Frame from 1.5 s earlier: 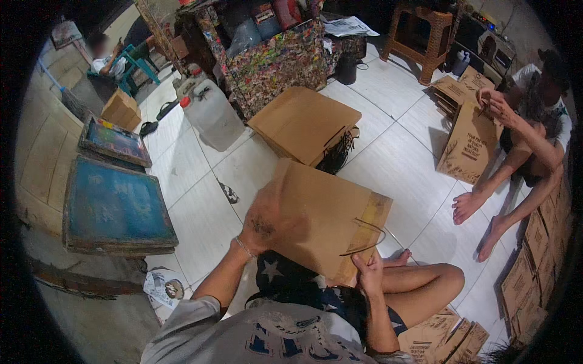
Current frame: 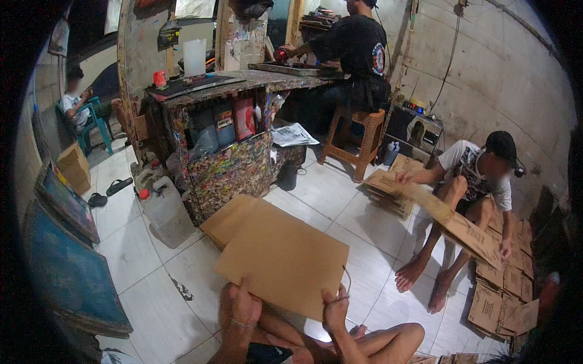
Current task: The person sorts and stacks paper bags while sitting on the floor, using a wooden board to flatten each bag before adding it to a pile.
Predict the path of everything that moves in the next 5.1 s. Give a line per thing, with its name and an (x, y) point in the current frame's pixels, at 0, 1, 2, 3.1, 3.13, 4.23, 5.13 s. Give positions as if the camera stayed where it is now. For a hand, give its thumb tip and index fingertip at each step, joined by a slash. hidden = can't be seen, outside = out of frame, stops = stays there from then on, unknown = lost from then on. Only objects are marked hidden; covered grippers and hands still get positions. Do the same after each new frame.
brown paper bag: (282, 259) (276, 121) (268, 75) stops
brown paper bag: (232, 217) (232, 217) (232, 217) (276, 241) (275, 242) (246, 243) (252, 258)
worn wooden board: hidden (322, 245) (347, 272) (307, 293) (306, 294) (347, 281) (339, 300)
left hand: (246, 276)/(246, 267) (249, 298)/(238, 286) (248, 299)/(240, 287) (291, 219)/(289, 216) (292, 220)/(290, 217) (261, 258)/(254, 257) (274, 284)/(273, 280)
right hand: (324, 291)/(329, 283) (315, 152)/(308, 146) (320, 310)/(327, 301) (339, 304)/(353, 296) (339, 304)/(353, 296) (387, 295)/(390, 282) (391, 305)/(391, 290)

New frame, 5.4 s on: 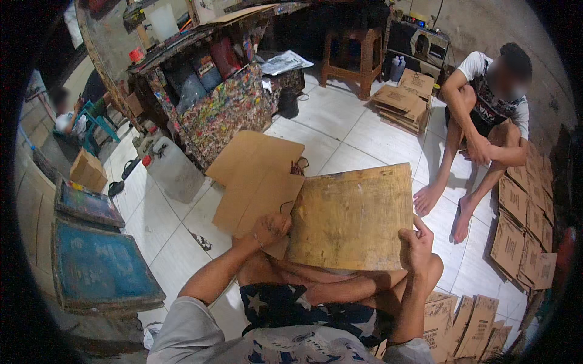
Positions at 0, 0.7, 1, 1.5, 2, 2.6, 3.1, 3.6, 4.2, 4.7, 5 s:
brown paper bag: (258, 202) (256, 225) (271, 230) (280, 233) (282, 233) (298, 233) (298, 233) (312, 233) (306, 227) (292, 225) (308, 261)
worn wooden board: (352, 218) (347, 238) (337, 246) (341, 244) (345, 239) (369, 225) (367, 225) (373, 225) hidden hidden hidden
left hand: (283, 227)/(285, 222) (288, 245)/(288, 242) (301, 258)/(302, 253) (349, 313)/(355, 292) (252, 227)/(240, 208) (253, 227)/(261, 227) (257, 234)/(260, 227) (267, 242)/(271, 232) (264, 232)/(271, 224) (246, 222)/(249, 214) (269, 243)/(275, 238)
right hand: (402, 232)/(403, 215) (391, 247)/(393, 233) (345, 264)/(350, 250) (336, 262)/(337, 252) (347, 259)/(344, 250) (374, 237)/(380, 217) (371, 241)/(377, 219) (374, 237)/(377, 220) (354, 240)/(370, 220) (357, 258)/(371, 249) (354, 241)/(357, 231)

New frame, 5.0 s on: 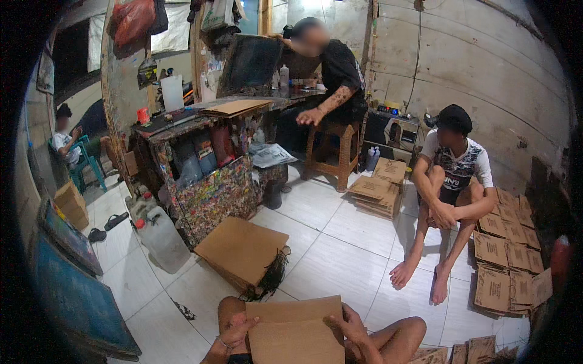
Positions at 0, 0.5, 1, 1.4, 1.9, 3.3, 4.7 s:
brown paper bag: (295, 332) (294, 334) (293, 336) (294, 342) (293, 341) (215, 90) (271, 105)
left hand: (257, 317)/(262, 314) (260, 325)/(264, 321) (260, 328)/(262, 321) (259, 330)/(261, 326) (255, 332)/(256, 328) (251, 324)/(235, 313) (263, 328)/(251, 317)
right hand: (337, 314)/(339, 307) (328, 321)/(330, 319) (328, 319)/(330, 318) (330, 322)/(334, 324) (324, 334)/(324, 335) (258, 85)/(258, 92) (303, 335)/(304, 332)

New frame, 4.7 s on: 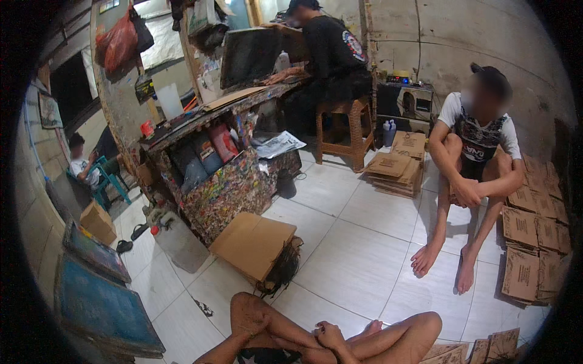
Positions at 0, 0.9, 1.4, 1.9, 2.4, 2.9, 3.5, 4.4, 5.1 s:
left hand: (272, 323)/(263, 312) (270, 331)/(273, 320) (272, 324)/(257, 315) (269, 323)/(267, 317) (276, 319)/(278, 322) (275, 325)/(274, 327) (276, 329)/(265, 318) (282, 328)/(271, 320) (282, 326)/(270, 318)

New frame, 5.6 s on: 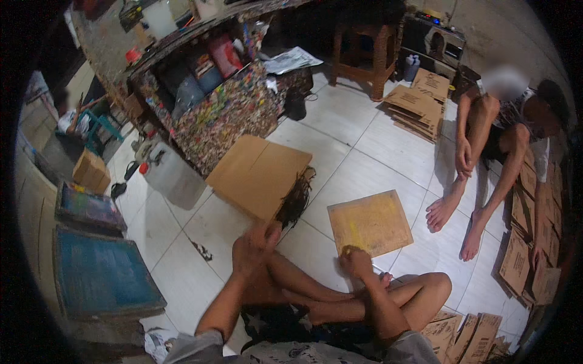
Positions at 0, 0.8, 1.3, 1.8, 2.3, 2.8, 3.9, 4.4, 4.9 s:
brown paper bag: (260, 176) (252, 187) (247, 182) (247, 219) (257, 239) (263, 252) (261, 253) (259, 261) (284, 269)
yellow-stained wooden board: (370, 224) (363, 227) (359, 228) (375, 229) (362, 233) (359, 253) (358, 262) (358, 268) (343, 279)
left hand: (276, 235)/(270, 220) (268, 222)/(267, 202) (251, 224)/(242, 205) (270, 222)/(266, 223) (296, 251)/(290, 250) (300, 265)/(301, 259) (297, 264)/(292, 263) (295, 275)/(293, 273) (317, 290)/(316, 289)
right hand: (340, 258)/(350, 248) (382, 245)/(402, 228) (385, 243)/(399, 239) (424, 249)/(424, 226) (411, 250)/(406, 229) (405, 264)/(402, 248) (410, 277)/(411, 260) (409, 275)/(409, 259) (334, 305)/(339, 291)

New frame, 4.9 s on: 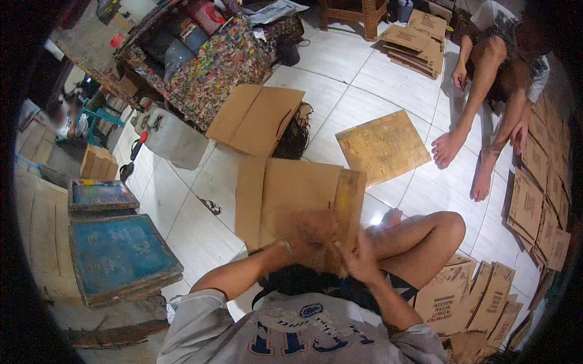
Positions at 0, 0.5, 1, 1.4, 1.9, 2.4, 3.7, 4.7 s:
brown paper bag: (290, 209) (313, 169) (314, 173) (313, 165) (309, 155) (295, 18) hidden hidden
brown paper bag: (255, 119) (255, 119) (255, 119) (255, 119) (255, 119) (255, 119) (250, 120) (252, 150)
yellow-stained wooden board: (348, 214) (373, 197) (401, 176) (389, 162) hidden hidden hidden hidden
worn wooden board: (383, 147) (383, 147) (383, 147) (383, 147) (383, 147) (383, 147) (361, 170) (362, 169)
left hand: (323, 227)/(322, 226) (309, 232)/(311, 185) (245, 163)/(262, 163) (267, 164)/(270, 157) (269, 169)/(273, 155) (252, 141)/(287, 137) (267, 130)/(261, 126) (279, 166)/(276, 166)
right hand: (341, 242)/(345, 226) (357, 214)/(363, 201) (391, 197)/(397, 176) (402, 169)/(391, 168) (378, 160)/(370, 153) (349, 36)/(351, 35) (390, 182)/(409, 172) (417, 172)/(415, 150)

